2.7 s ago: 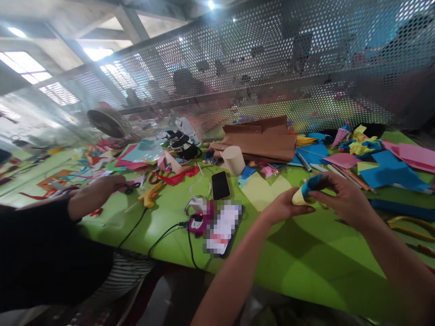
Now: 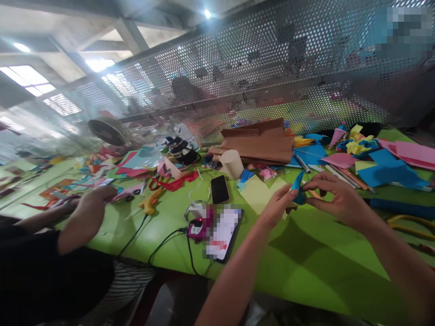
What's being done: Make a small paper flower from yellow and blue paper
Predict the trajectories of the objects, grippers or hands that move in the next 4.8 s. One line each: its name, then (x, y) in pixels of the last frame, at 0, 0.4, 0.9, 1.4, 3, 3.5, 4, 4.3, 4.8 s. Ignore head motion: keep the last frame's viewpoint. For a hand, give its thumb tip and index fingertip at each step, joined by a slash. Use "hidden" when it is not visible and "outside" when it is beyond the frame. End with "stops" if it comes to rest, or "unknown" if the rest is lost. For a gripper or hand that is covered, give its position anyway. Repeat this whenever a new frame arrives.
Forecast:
left hand: (299, 190)/(300, 194) (298, 190)/(300, 198) (296, 188)/(298, 193) (299, 190)/(299, 196) (305, 199)/(303, 202) (303, 194)/(300, 198) unknown
right hand: (305, 198)/(301, 192) (306, 196)/(306, 200) (306, 198)/(305, 193) (300, 198)/(302, 193) (305, 203)/(302, 206) (304, 200)/(306, 198) (304, 200)/(308, 204) (304, 196)/(308, 202) (304, 196)/(306, 199)

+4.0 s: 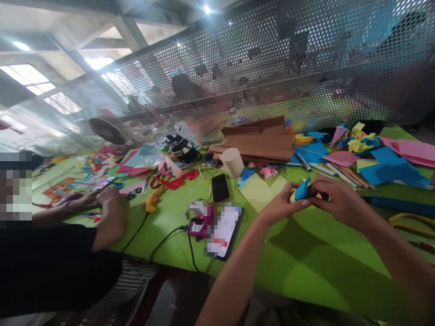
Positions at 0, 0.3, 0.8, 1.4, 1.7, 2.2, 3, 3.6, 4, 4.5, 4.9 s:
right hand: (305, 198)/(309, 202) (305, 194)/(309, 200) (305, 194)/(307, 198) (305, 193)/(309, 190) (308, 194)/(306, 196) (309, 192)/(308, 186) (304, 202)/(302, 197) (300, 195)/(300, 192) (298, 201)/(300, 204) (302, 200)/(303, 202) (303, 194)/(304, 193)

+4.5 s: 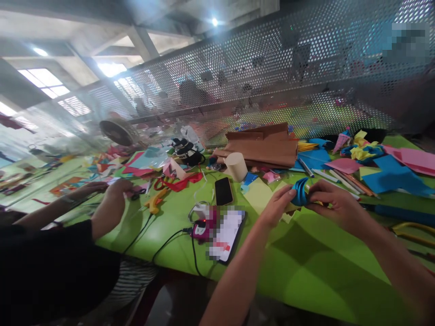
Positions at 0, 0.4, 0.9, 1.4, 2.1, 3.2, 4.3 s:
left hand: (296, 190)/(299, 195) (296, 189)/(297, 192) (298, 190)/(299, 193) (295, 189)/(297, 193) (298, 190)/(300, 196) (297, 191)/(302, 189) (315, 215)/(305, 197)
right hand: (306, 205)/(307, 208) (307, 200)/(308, 199) (302, 202)/(302, 206) (303, 202)/(305, 207) (305, 199)/(307, 199) (307, 203)/(310, 205) (306, 200)/(307, 191)

